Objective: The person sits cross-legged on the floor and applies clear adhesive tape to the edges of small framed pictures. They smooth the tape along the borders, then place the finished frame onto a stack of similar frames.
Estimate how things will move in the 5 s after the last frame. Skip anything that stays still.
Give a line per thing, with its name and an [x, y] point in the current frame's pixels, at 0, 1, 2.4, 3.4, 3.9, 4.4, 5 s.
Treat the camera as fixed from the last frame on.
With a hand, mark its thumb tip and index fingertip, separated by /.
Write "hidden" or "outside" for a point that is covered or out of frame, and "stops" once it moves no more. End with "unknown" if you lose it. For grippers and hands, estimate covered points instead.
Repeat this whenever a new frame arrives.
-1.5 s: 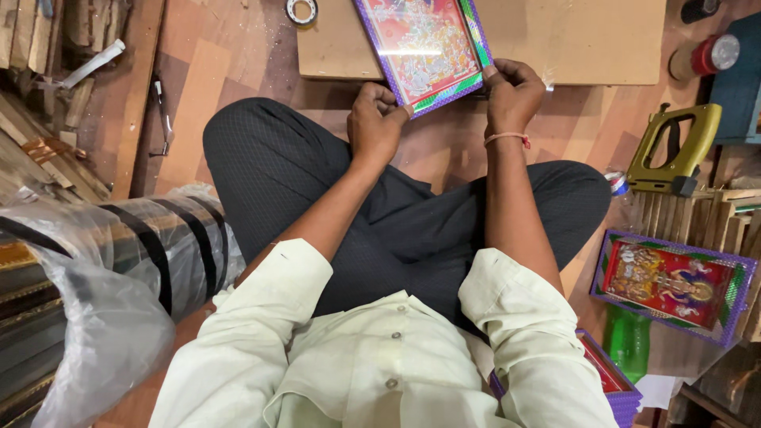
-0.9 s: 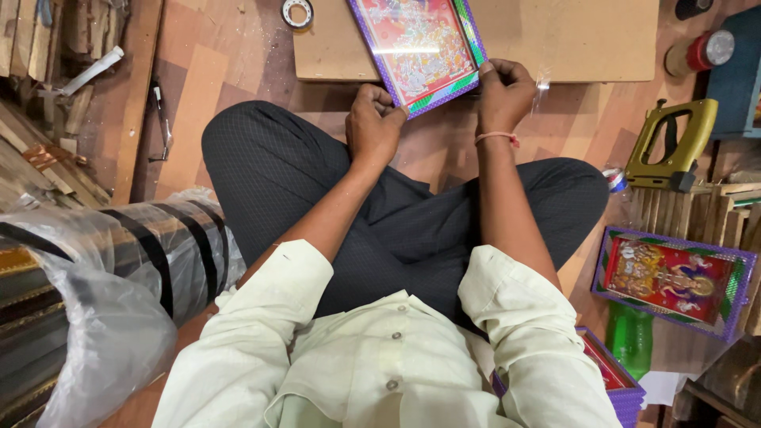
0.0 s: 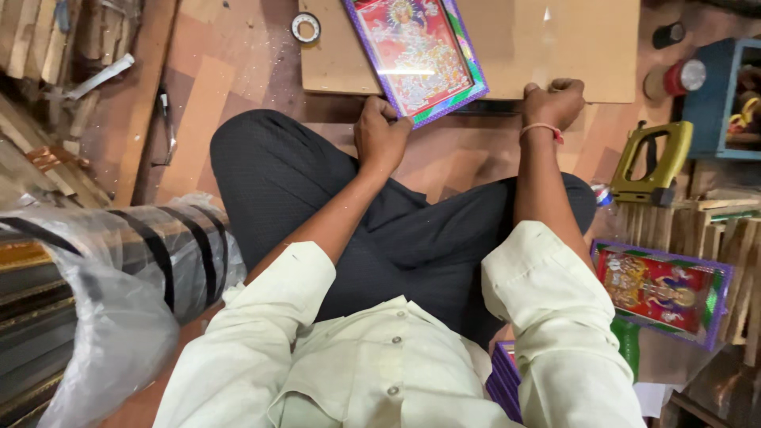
purple picture frame with green-striped border: [414, 52] [418, 60] [426, 53] [439, 53] [440, 50] [434, 49] [433, 52]
small roll of green-striped tape: hidden hidden hidden [422, 139] [376, 112] hidden hidden
small metal cutter blade: hidden [419, 131] hidden [533, 112] hidden hidden hidden
left hand: [407, 117]/[390, 113] [398, 118]/[394, 121] [386, 95]/[377, 85] [440, 143]/[433, 105] [406, 113]/[383, 122] [401, 111]/[382, 124] [402, 111]/[383, 113]
right hand: [534, 79]/[562, 77] [415, 132]/[418, 104] [504, 77]/[503, 64] [447, 135]/[444, 134] [509, 73]/[508, 73] stops

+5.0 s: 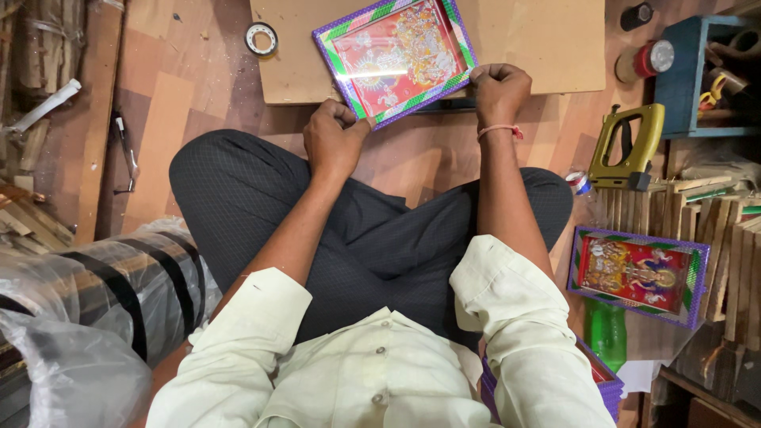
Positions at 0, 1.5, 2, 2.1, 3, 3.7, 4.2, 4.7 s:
left hand: [369, 120]/[350, 123] [367, 121]/[351, 121] [367, 121]/[349, 119] [369, 122]/[345, 116] [369, 120]/[346, 114] [357, 121]/[353, 119] stops
right hand: [475, 67]/[474, 68] [474, 62]/[476, 61] [475, 62]/[479, 60] [474, 61]/[480, 63] [499, 78]/[520, 82] [382, 145]/[388, 117] [374, 147]/[375, 116] [375, 145]/[376, 115]

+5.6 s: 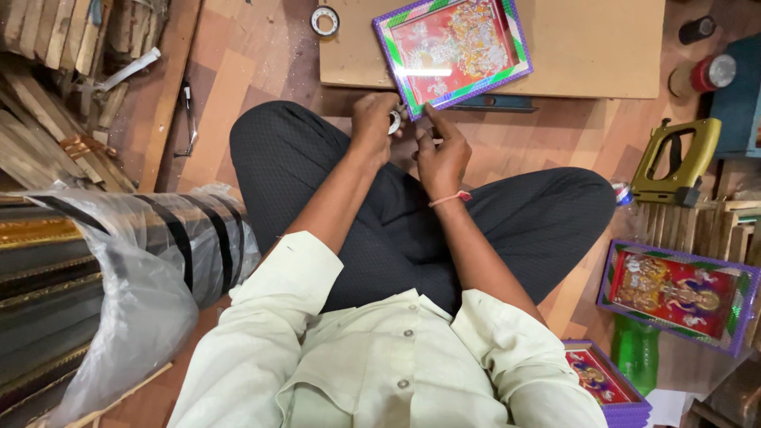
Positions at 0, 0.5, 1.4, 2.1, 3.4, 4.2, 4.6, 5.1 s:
purple picture frame with green-striped border: [452, 50] [453, 44] outside [681, 291] [674, 293] stops
small roll of green-striped tape: [394, 121] [400, 127] [411, 138] [406, 142] [408, 138] [405, 144] [394, 140] [394, 127]
purple picture frame with red deity print: hidden hidden [618, 384] [618, 384] [593, 377] [645, 136] [457, 35] [460, 28]
stack of purple picture frames: hidden hidden [605, 390] [605, 390] [582, 389] [625, 150] [451, 51] [453, 40]
small metal cutter blade: [423, 125] [544, 89] [534, 109] stops
left hand: [398, 88]/[401, 94] [427, 102]/[416, 113] [427, 102]/[436, 111] [426, 108]/[429, 115] [423, 104]/[430, 110] [411, 110]/[414, 117] [394, 100]/[398, 90] [400, 87]/[402, 97]
right hand: [420, 130]/[427, 104] [549, 81]/[578, 68] outside [731, 291]/outside [590, 383]/outside [652, 182]/[656, 151] [472, 56]/[479, 53] [472, 60]/[466, 61]

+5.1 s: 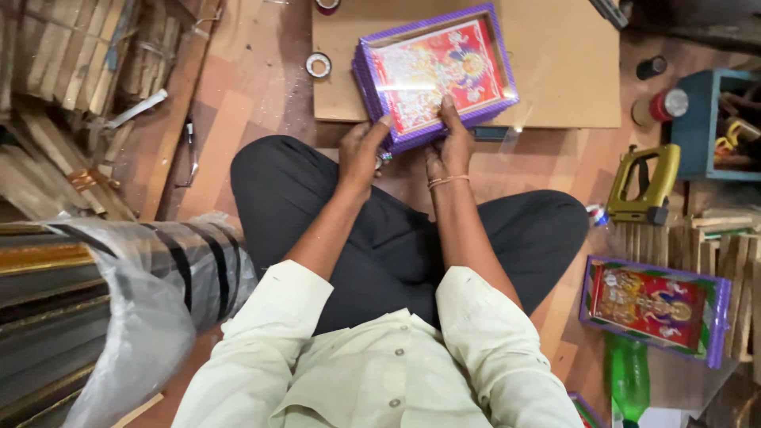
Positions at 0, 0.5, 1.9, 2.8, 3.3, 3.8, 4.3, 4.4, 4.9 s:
small roll of green-striped tape: [383, 157] [410, 162] [377, 129] [381, 128] [381, 129] stops
left hand: [387, 122]/[389, 130] [421, 172]/[400, 113] [403, 126]/[378, 135] [405, 123]/[386, 121] [403, 126]/[388, 122] stops
right hand: [451, 97]/[446, 98] [444, 163]/[435, 154] [512, 97]/[514, 96] [511, 95]/[524, 88] [510, 90]/[514, 85] [511, 90]/[514, 86] [512, 93]/[514, 90] [511, 90]/[516, 86] [409, 127]/[482, 117]

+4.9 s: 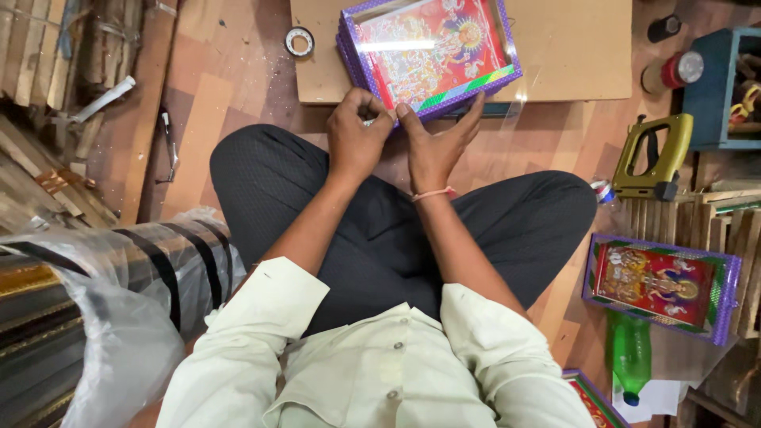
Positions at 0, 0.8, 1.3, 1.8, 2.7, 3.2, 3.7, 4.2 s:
small roll of green-striped tape: [370, 120] hidden hidden [363, 123] [382, 156] [394, 176] [404, 184] [397, 161]
purple picture frame with red deity print: [432, 50] [429, 53] [424, 53] [424, 52] [420, 60] [404, 73] stops
small metal cutter blade: [514, 113] [486, 118] [402, 131] [404, 132] [524, 121] stops
left hand: [389, 110]/[376, 112] [390, 112]/[377, 113] [379, 113]/[377, 111] [364, 95]/[368, 96] [372, 128]/[359, 125] [409, 184]/[391, 131] [422, 197]/[408, 143] [415, 162]/[399, 169]
right hand: [402, 110]/[482, 95] [482, 117]/[503, 91] [398, 133]/[403, 103] [413, 129]/[426, 101] [451, 133]/[453, 117] [471, 140]/[472, 126] [431, 176]/[422, 172] [457, 138]/[459, 134]

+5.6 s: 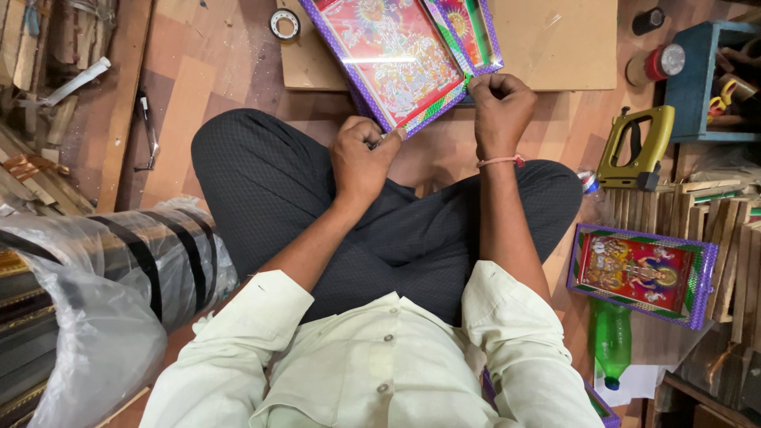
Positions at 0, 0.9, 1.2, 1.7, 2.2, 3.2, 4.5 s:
small roll of green-striped tape: [380, 140] [374, 142] [375, 141] [372, 142] [365, 119] hidden [314, 26]
purple picture frame with red deity print: [388, 52] [391, 60] [391, 60] [394, 55] [407, 47] [401, 50] [400, 41]
small metal cutter blade: [512, 108] [512, 108] [512, 108] [512, 108] [476, 119] [405, 141] [499, 103]
left hand: [398, 134]/[378, 151] [397, 130]/[383, 131] [396, 131]/[382, 131] [394, 131]/[382, 131] [389, 122]/[370, 118] [382, 126]/[374, 118] outside
right hand: [477, 81]/[477, 82] [474, 74]/[476, 70] [475, 74]/[475, 72] [406, 122]/[454, 99] [525, 71]/[535, 76] [402, 143]/[404, 108] [518, 80]/[542, 72]

